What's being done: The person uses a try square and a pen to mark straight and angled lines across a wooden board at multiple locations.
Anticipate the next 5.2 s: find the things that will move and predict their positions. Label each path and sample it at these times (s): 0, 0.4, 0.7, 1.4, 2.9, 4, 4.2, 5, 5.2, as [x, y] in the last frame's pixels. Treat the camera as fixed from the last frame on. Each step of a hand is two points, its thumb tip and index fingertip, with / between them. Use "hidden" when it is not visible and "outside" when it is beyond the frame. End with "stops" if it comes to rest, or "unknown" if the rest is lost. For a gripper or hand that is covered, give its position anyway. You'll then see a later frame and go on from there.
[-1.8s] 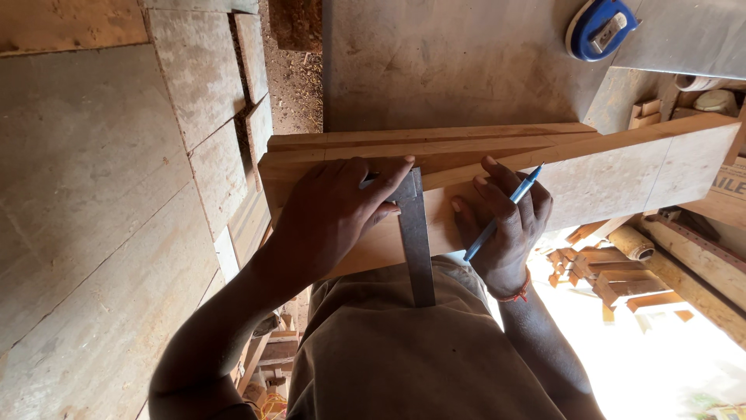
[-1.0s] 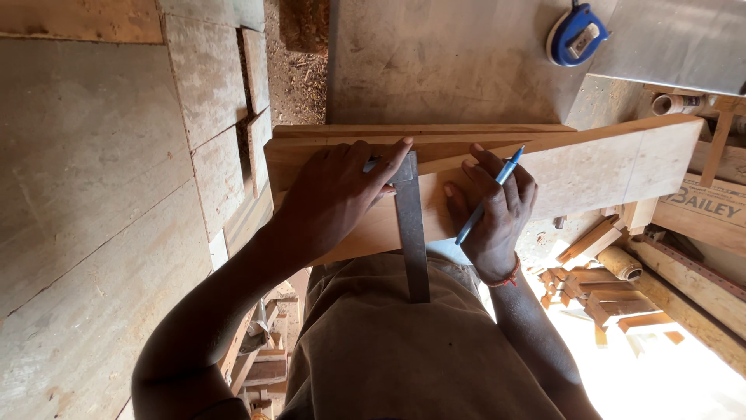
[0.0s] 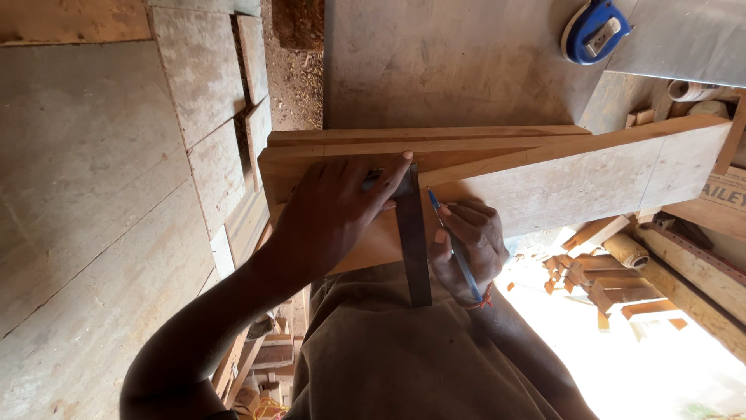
dark metal try square: [410, 222] [410, 200] [408, 226] [425, 399] [430, 68] outside stops
blue pen: [455, 245] [453, 243] [455, 240] [457, 255] [625, 10] [530, 183] [531, 199] [538, 211] [541, 207]
blue tape measure: [594, 31] [594, 31] [594, 31] [594, 31] [590, 29] [264, 284] [273, 284] stops
pale wooden board with pen lines: [507, 198] [504, 193] [505, 191] [516, 229] [486, 237] stops
left hand: [376, 199]/[404, 153] [375, 199]/[405, 153] [395, 218]/[403, 146] [387, 265]/[393, 156] outside [287, 276]/[279, 264] [296, 266]/[291, 260] [298, 254]/[295, 246] [299, 254]/[295, 246]
right hand: [441, 226]/[445, 211] [440, 224]/[441, 211] [442, 219]/[445, 208] [440, 251]/[442, 230] [558, 53]/[604, 19] [497, 193]/[497, 196] [491, 201]/[497, 201] [497, 204]/[506, 209] [499, 203]/[507, 204]

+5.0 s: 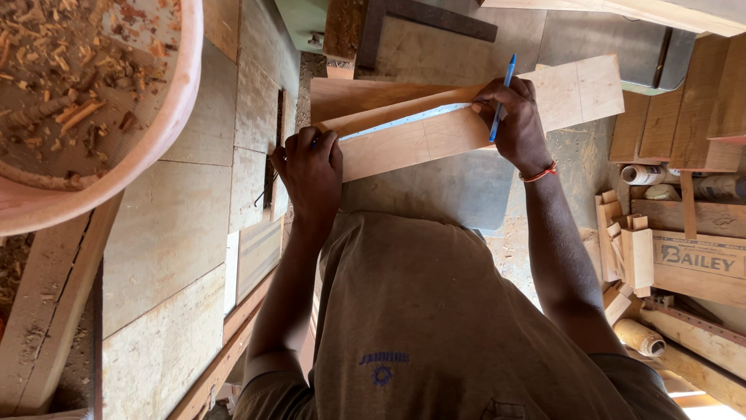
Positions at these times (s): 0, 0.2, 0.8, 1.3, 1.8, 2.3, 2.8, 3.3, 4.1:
dark metal try square: [420, 13] [420, 13] [420, 13] [420, 13] [420, 13] [420, 13] [420, 13] outside [397, 130]
blue pen: [502, 99] [504, 98] [430, 151] [421, 139] [472, 139] [502, 145] [591, 175] [621, 174] [488, 175]
blue tape measure: [319, 145] [320, 143] [319, 140] [320, 142] [323, 140] [400, 127] [445, 40] [440, 47] [440, 47]
left hand: [335, 141]/[333, 137] [335, 141]/[333, 136] [338, 140]/[334, 136] [340, 141]/[335, 136] [342, 140]/[339, 134] [438, 140]/[407, 90] [449, 54]/[446, 10] [376, 2]/outside [430, 187]/[420, 179]
right hand: [475, 104]/[481, 102] [477, 106]/[482, 100] [422, 156]/[412, 139] [407, 144]/[397, 129] [445, 129]/[436, 114] [473, 137]/[480, 124] [573, 159]/[577, 147] [600, 160]/[605, 149] [463, 193]/[465, 158]

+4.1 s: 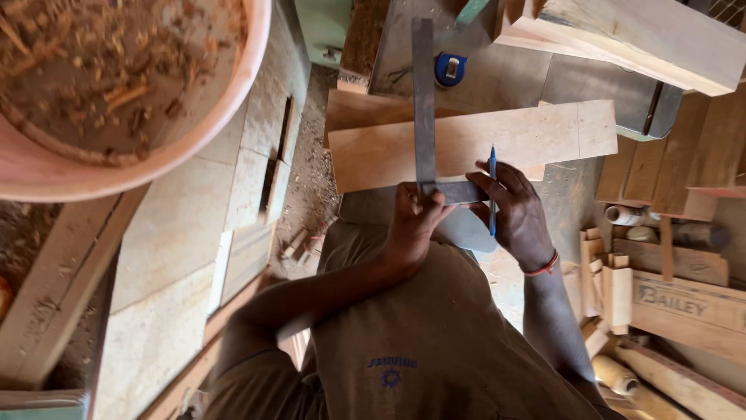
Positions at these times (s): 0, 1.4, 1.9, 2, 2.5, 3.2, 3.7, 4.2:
dark metal try square: [424, 134] [398, 126] [391, 122] [390, 121] [386, 110] [399, 114] [412, 104] [405, 113]
blue pen: [492, 191] [479, 183] [432, 128] [417, 133] [405, 111] [510, 105] [513, 124] [527, 99]
pale wooden board with pen lines: [472, 144] [473, 149] [471, 146] [471, 146] [471, 146] [471, 146] [484, 138] [495, 110]
left hand: [436, 197]/[426, 190] [433, 182]/[432, 180] [430, 178]/[432, 173] [432, 178]/[431, 172] [432, 178]/[431, 172] [431, 180]/[431, 174] [409, 181]/[410, 172] [404, 194]/[404, 177]
right hand: [467, 205]/[472, 173] [455, 189]/[455, 166] [411, 139]/[408, 140] [403, 148]/[402, 145] [394, 127]/[395, 124] [481, 132]/[481, 96] [489, 181]/[502, 101] [488, 130]/[519, 80]

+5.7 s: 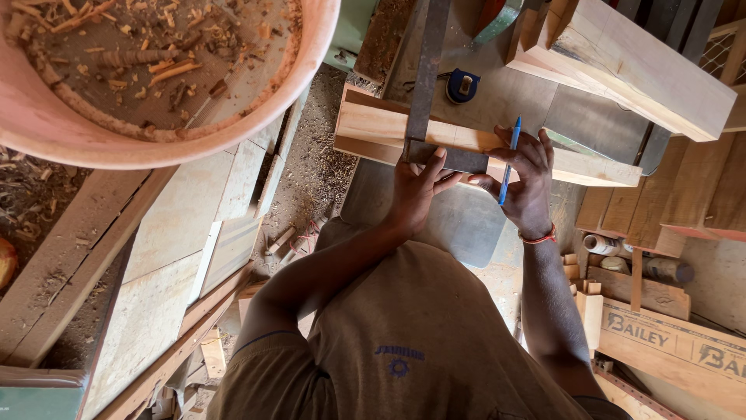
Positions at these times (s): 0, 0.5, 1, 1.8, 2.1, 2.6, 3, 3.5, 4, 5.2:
dark metal try square: [422, 98] [427, 88] [428, 77] [406, 119] [442, 103] [536, 127] [532, 146] [531, 152] stops
blue pen: [509, 161] [486, 110] [438, 99] [518, 149] [546, 190] [547, 216] [550, 220] [547, 221] [549, 222] [554, 216]
pale wooden board with pen lines: [484, 146] [497, 147] [497, 147] [490, 134] [464, 130] [445, 127] [443, 124] [446, 125] [445, 126] [436, 121]
left hand: [441, 152]/[444, 147] [442, 148]/[444, 144] [441, 147]/[445, 141] [412, 197]/[414, 184] [408, 160]/[421, 148] [489, 201]/[514, 164] [481, 200]/[501, 175] stops
right hand: [468, 182]/[490, 152] [461, 121]/[449, 115] [417, 117]/[413, 114] [495, 157]/[505, 138] [540, 179]/[551, 163] [543, 204]/[542, 198] [546, 206]/[546, 199] [541, 207]/[542, 199] [546, 208]/[546, 198] [559, 206]/[552, 187]

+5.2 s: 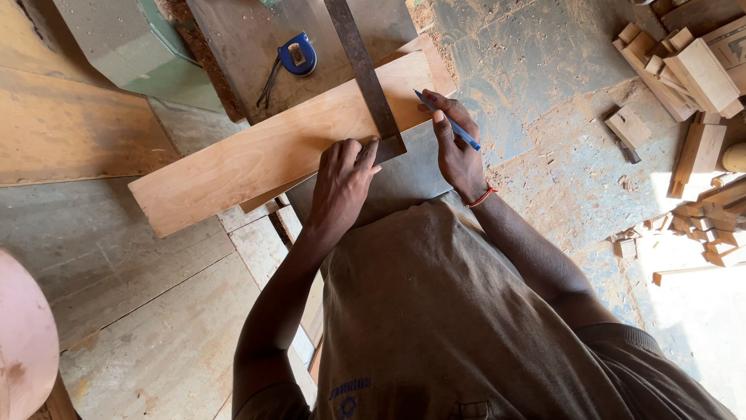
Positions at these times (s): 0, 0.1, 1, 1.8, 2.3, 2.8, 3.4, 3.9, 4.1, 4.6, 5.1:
dark metal try square: [372, 93] [372, 92] [373, 93] [369, 93] [369, 94] [330, 124] [281, 162] [323, 193] [344, 184] hidden hidden
blue pen: [448, 120] [447, 121] [410, 81] [405, 84] [421, 127] [442, 154] [345, 178] [335, 182] [337, 182] [353, 198] [359, 193]
pale wooden board with pen lines: [291, 141] [291, 141] [291, 141] [291, 141] [291, 141] [291, 141] [304, 160] [315, 163] [342, 150] [365, 143] [372, 139]
left hand: [377, 167]/[374, 138] [377, 166]/[374, 137] [376, 166]/[374, 136] [375, 166]/[373, 137] [375, 166]/[375, 137] [365, 178]/[351, 159] [335, 204]/[325, 202] [322, 191]/[323, 187] [325, 187]/[327, 180] [333, 187]/[333, 180] [334, 187]/[333, 180]
right hand: [435, 113]/[425, 94] [432, 113]/[424, 93] [401, 84]/[390, 67] [396, 90]/[386, 72] [407, 130]/[401, 116] [420, 167]/[413, 140] [350, 211]/[331, 181] [331, 215]/[321, 191] [330, 213]/[321, 187] [331, 207]/[328, 183] [338, 198]/[326, 173]

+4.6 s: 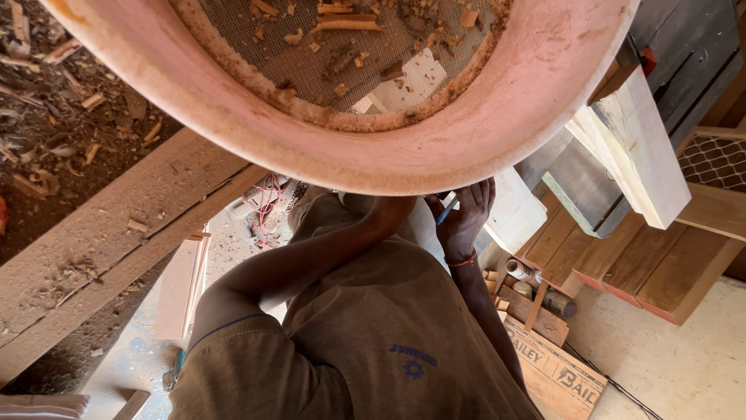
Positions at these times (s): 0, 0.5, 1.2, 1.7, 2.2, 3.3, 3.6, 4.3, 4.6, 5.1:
dark metal try square: hidden hidden [439, 187] [441, 190] [442, 196] [407, 149] stops
blue pen: [448, 209] [447, 209] hidden hidden hidden [417, 172] [421, 171] hidden hidden hidden
pale wooden board with pen lines: [511, 204] [511, 206] [521, 206] [480, 204] [489, 205] [480, 206] [486, 203] [458, 181] [459, 182] [466, 189]
left hand: [422, 173]/[421, 167] [424, 175]/[422, 168] [432, 174]/[429, 164] [435, 175]/[432, 164] [433, 177]/[430, 166] [402, 149]/[398, 133] [404, 147]/[398, 129] [408, 140]/[398, 117] stops
right hand: [422, 189]/[447, 179] [424, 188]/[452, 171] [443, 156]/[460, 127] [471, 127]/[493, 90] [491, 139]/[524, 96] [394, 171]/[408, 135] [399, 168]/[411, 129] [455, 106]/[469, 78] [460, 87]/[471, 59] [481, 51]/[494, 23]

